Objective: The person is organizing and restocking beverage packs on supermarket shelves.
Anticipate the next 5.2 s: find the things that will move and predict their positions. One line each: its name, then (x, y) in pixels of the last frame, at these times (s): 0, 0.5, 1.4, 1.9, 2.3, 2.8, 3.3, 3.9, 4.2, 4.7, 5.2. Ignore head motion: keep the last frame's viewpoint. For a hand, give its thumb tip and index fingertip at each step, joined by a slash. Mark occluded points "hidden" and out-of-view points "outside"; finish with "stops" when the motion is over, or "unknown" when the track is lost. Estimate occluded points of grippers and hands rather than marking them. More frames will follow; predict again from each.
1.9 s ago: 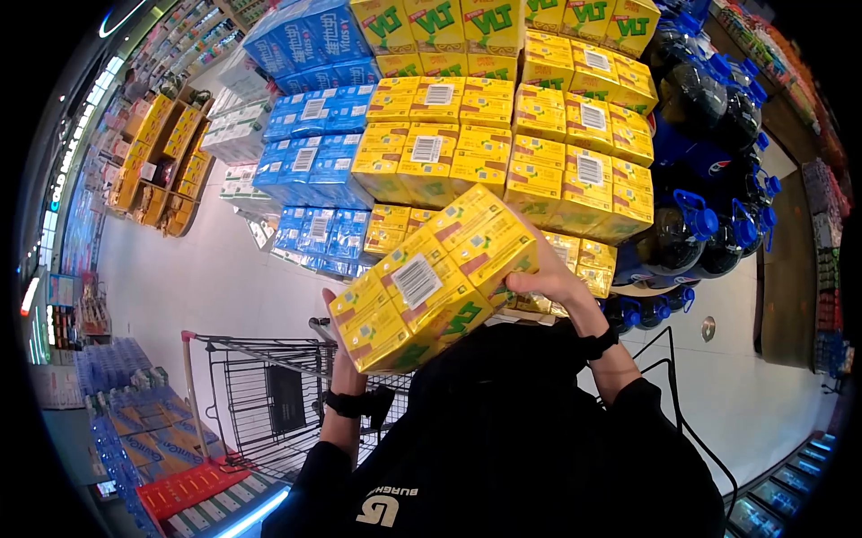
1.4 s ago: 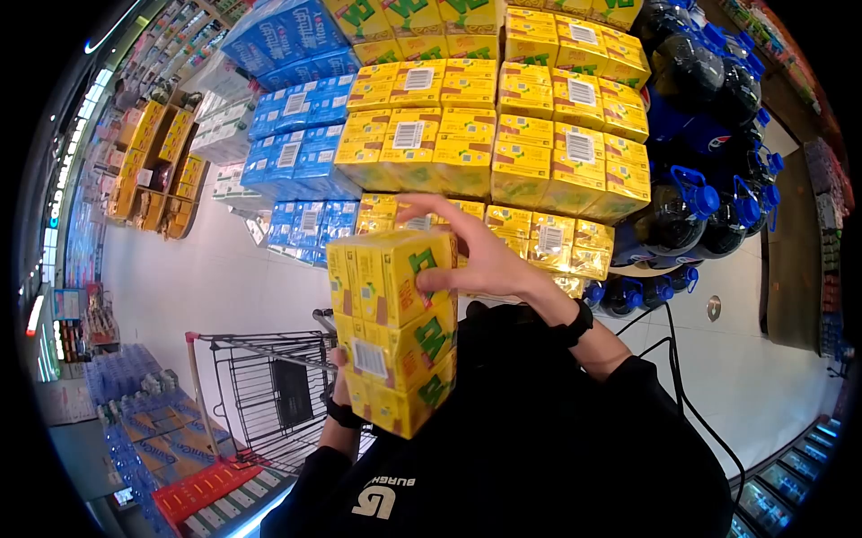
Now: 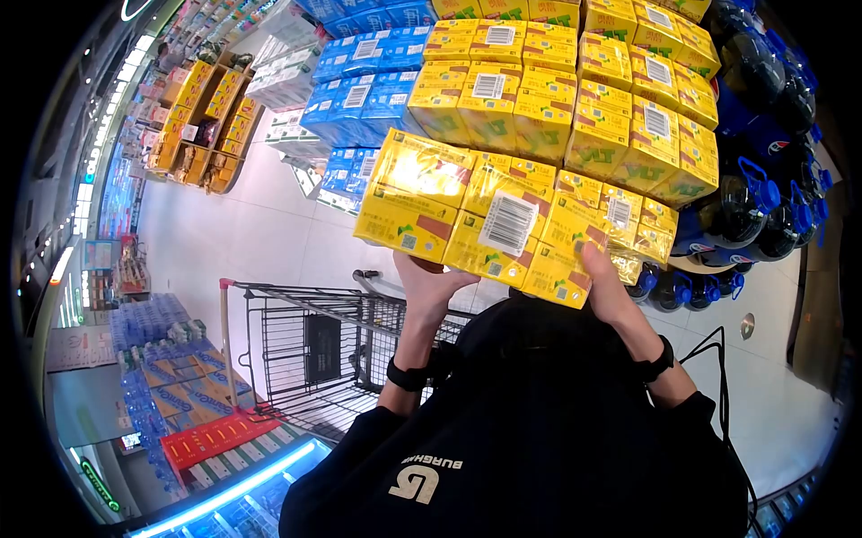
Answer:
yellow VLT lemon tea six-pack: (482, 218) (500, 222) (572, 300) (596, 324) (610, 320) (622, 312) (608, 279) (577, 252) (560, 242) (523, 217) (516, 205)
left hand: (480, 272)/(443, 216) (475, 265)/(447, 228) (480, 290)/(489, 276) (523, 322)/(532, 315) (534, 329)/(549, 324) (549, 316)/(572, 316) (520, 263)/(539, 280) (485, 222)/(507, 230) (472, 223)/(486, 241) (464, 209)/(469, 195) (417, 202)/(450, 202)
right hand: (577, 241)/(548, 213) (594, 233)/(555, 221) (640, 312)/(620, 276) (653, 328)/(631, 303) (669, 323)/(640, 306) (674, 316)/(644, 309) (667, 300)/(640, 281) (642, 287)/(621, 267) (633, 274)/(613, 253) (612, 194)/(601, 168) (617, 180)/(584, 170)

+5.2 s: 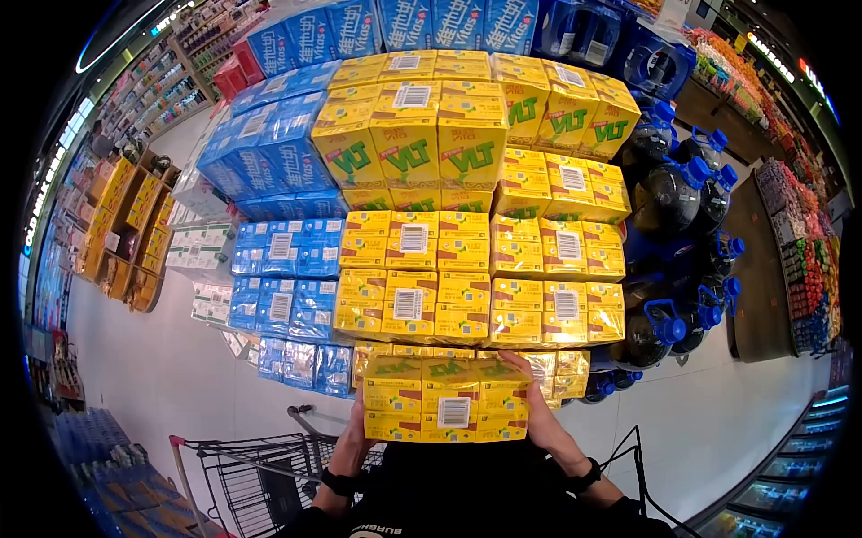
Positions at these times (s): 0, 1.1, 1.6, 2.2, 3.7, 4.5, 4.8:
yellow VLT lemon tea six-pack: (446, 399) (511, 389) (508, 391) (507, 392) (505, 393) (500, 396) (506, 392)
left hand: (356, 400)/(383, 388) (432, 368)/(443, 354) (432, 374)/(437, 360) (435, 376)/(437, 362) (431, 378)/(434, 367) (440, 379)/(439, 365) (439, 378)/(438, 367)
right hand: (532, 379)/(501, 357) (584, 372)/(563, 352) stops

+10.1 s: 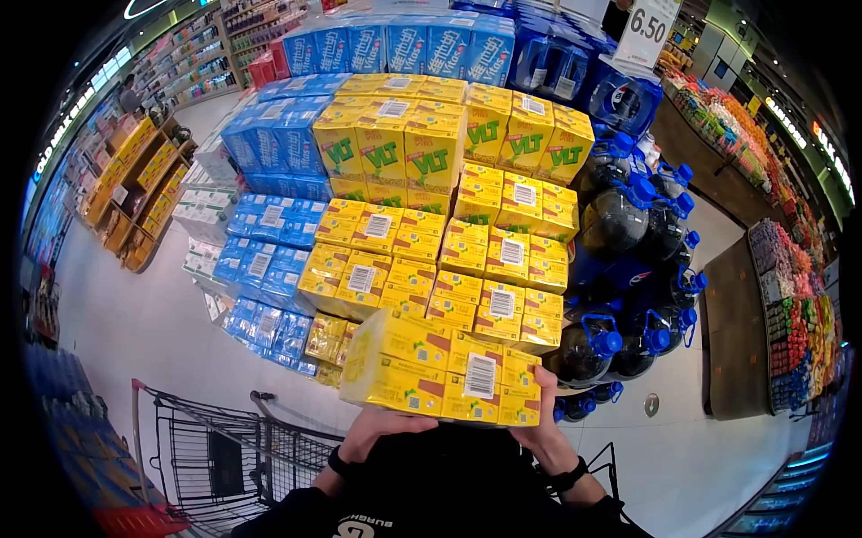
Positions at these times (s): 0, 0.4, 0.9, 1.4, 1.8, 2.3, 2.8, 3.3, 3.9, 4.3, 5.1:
yellow VLT lemon tea six-pack: (444, 373) (417, 370) (342, 335) (324, 355) (329, 354) (332, 364) (326, 356) (328, 348) (339, 353) (350, 347) (372, 311)
yellow VLT lemon tea six-pack: (528, 133) (528, 133) (528, 133) (528, 133) (529, 133) (534, 129) (548, 116) (539, 155) (534, 172) (534, 169) (524, 172)
left hand: (428, 427)/(426, 375) (389, 414)/(407, 358) (313, 372)/(351, 331) (297, 393)/(328, 353) (305, 393)/(333, 353) (305, 404)/(330, 365) (302, 395)/(325, 355) (300, 389)/(325, 349) (308, 394)/(334, 352) (315, 388)/(346, 344) (388, 363)/(392, 317)
right hand: (540, 364)/(493, 357) (503, 390)/(485, 374) (621, 127)/(623, 121) (513, 142)/(520, 91) (513, 150)/(528, 102) (525, 140)/(534, 90) (551, 124)/(559, 73) (541, 172)/(540, 106) (533, 181)/(534, 121) (523, 186)/(523, 119) (403, 378)/(402, 261)

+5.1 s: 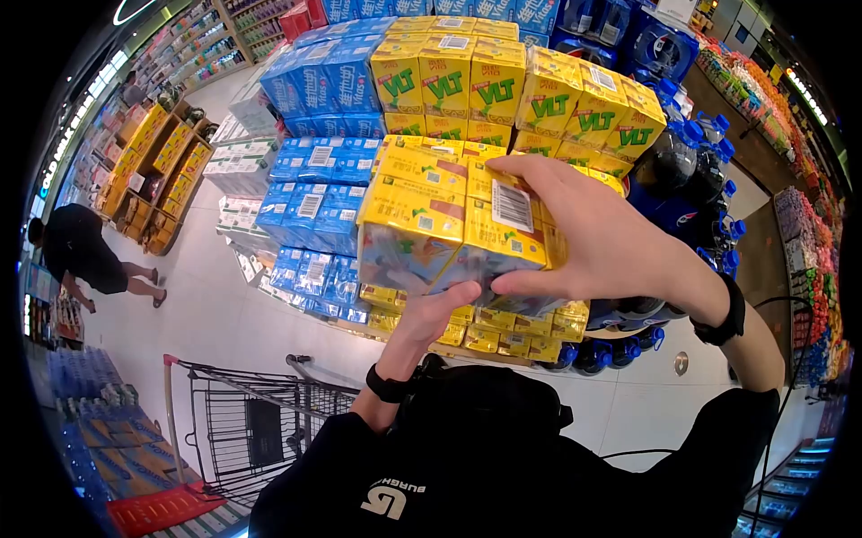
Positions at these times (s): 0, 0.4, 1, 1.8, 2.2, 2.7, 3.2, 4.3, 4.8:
yellow VLT lemon tea six-pack: (461, 226) (480, 251) (520, 344) (482, 281) (456, 284) (425, 229) (598, 224) (639, 328) (665, 323)
yellow VLT lemon tea six-pack: (590, 106) (590, 106) (590, 106) (590, 106) (590, 106) (590, 106) (590, 106) (612, 117) (609, 164)
left hand: (472, 286)/(470, 241) (485, 310)/(481, 247) (459, 325)/(498, 318) (410, 269)/(470, 252) (379, 277)/(443, 249) (415, 333)/(432, 279) (619, 217)/(546, 94) (595, 137)/(619, 83) (583, 167)/(627, 121)
right hand: (508, 289)/(504, 164) (527, 319)/(536, 196) (552, 376)/(520, 368) (537, 355)/(547, 271) (498, 361)/(517, 267) (444, 348)/(503, 171) (665, 207)/(611, 185) (702, 303)/(666, 273) (727, 302)/(701, 265)

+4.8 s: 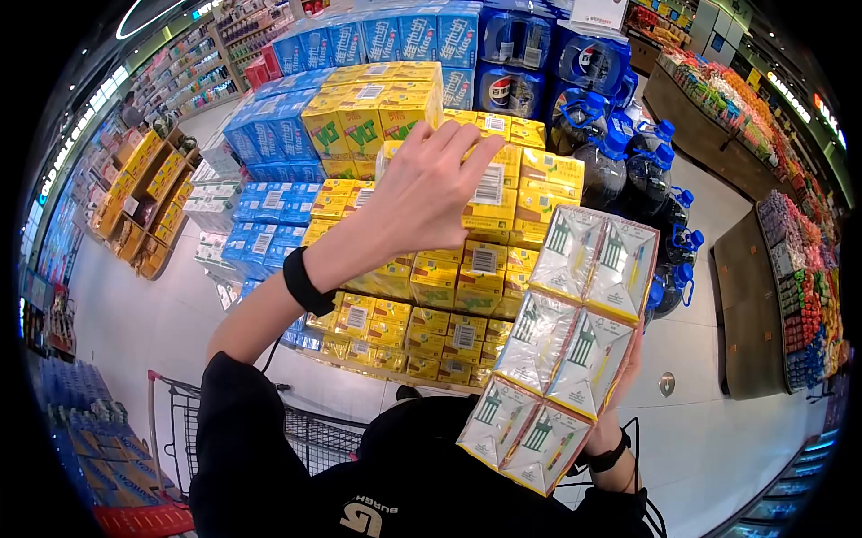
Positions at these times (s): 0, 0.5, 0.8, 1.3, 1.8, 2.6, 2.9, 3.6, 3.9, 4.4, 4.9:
yellow VLT lemon tea six-pack: (563, 347) (551, 325) (557, 316) (568, 280) (583, 205) (477, 86) (471, 67) (526, 67) (523, 62) (514, 70) (502, 86)
yellow VLT lemon tea six-pack: (482, 191) (423, 198) (415, 200) (416, 200) (417, 207) stops
left hand: (460, 198)/(493, 145) (425, 222)/(436, 161) (418, 226)/(426, 161) (416, 233)/(426, 169) (427, 249)/(420, 175) (422, 39)/(482, 51) (416, 29)/(454, 25) (481, 68)/(480, 53) (473, 78)/(472, 17) (469, 81)/(489, 24) (452, 93)/(480, 44)
right hand: (647, 321)/(602, 283) (634, 299)/(578, 265) (622, 292)/(572, 267) (630, 266)/(586, 231) (584, 287)/(604, 257) (509, 77)/(534, 76) (518, 91)/(510, 84) (587, 45)/(568, 53) (570, 82)/(577, 42) (555, 101)/(566, 52) (545, 106)/(547, 62)

